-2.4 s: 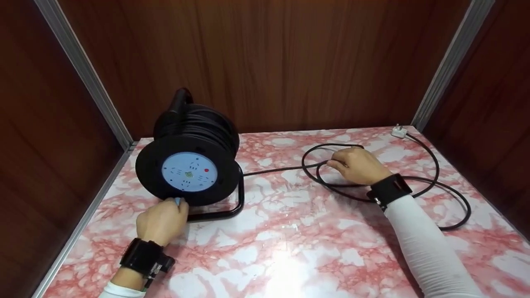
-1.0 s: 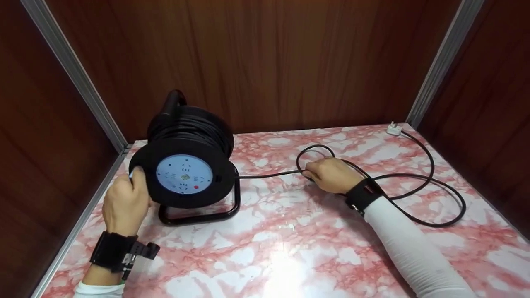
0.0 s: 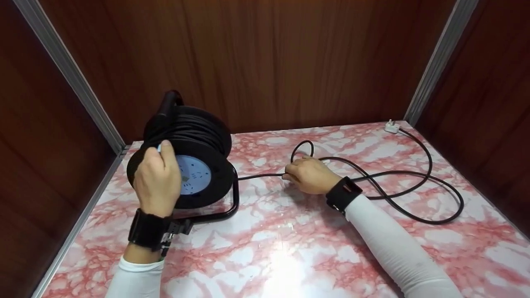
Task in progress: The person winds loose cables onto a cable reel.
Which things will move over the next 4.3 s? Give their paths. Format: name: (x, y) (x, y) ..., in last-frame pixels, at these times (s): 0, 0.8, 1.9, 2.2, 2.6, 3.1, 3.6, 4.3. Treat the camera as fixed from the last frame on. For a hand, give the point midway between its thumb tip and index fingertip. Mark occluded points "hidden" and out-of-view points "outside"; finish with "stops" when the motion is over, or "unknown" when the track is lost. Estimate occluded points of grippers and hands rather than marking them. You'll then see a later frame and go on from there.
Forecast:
black power cable with white plug: (323, 161) (341, 162) (358, 151) (359, 152) (358, 152) (358, 151) (360, 147) (368, 137)
left hand: (169, 150) (210, 156) (229, 174) (230, 178) (231, 183) (230, 187) (228, 192) (222, 199)
right hand: (291, 175) (301, 163) (315, 157) (311, 161) (307, 164) (305, 164) (317, 157) (331, 150)

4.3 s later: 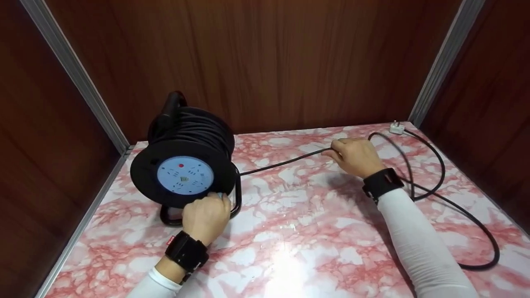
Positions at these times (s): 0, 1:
black power cable with white plug: (371, 137) (360, 141)
left hand: (225, 198) (211, 208)

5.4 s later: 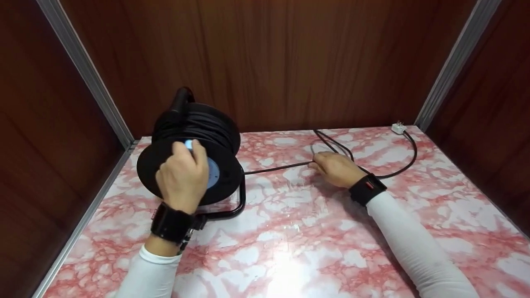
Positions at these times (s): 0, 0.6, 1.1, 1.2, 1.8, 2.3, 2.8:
black power cable with white plug: (335, 144) (342, 136) (346, 134) (349, 135) (350, 134) (357, 137) (337, 145)
left hand: (196, 147) (224, 158) (239, 182) (237, 186) (234, 192) (230, 196) (228, 198)
right hand: (317, 164) (323, 156) (327, 154) (328, 151) (330, 151) (331, 150) (338, 144)

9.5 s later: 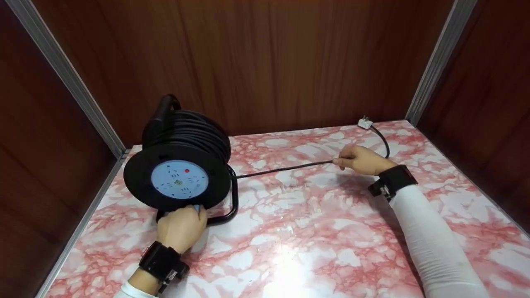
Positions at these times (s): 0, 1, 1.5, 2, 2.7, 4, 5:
black power cable with white plug: (330, 161) (319, 167) (317, 164) (311, 165) (296, 170) (274, 182) (257, 190)
left hand: (201, 213) (157, 207) (143, 195) (141, 177) (162, 158) (220, 172) (227, 195)
right hand: (342, 162) (348, 165) (348, 160) (345, 162) (334, 168) (300, 184) (272, 190)

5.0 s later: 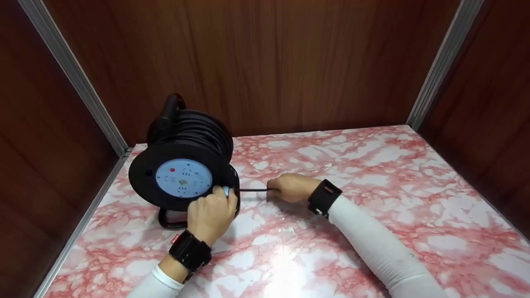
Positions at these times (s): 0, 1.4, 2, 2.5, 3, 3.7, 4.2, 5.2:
black power cable with white plug: (258, 190) (235, 185) hidden hidden hidden (136, 141) (148, 124) (157, 117)
left hand: (230, 194) (179, 211) (155, 202) (141, 183) (158, 160) (196, 156) (218, 165) (229, 174)
right hand: (274, 191) (237, 186) (241, 191) stops

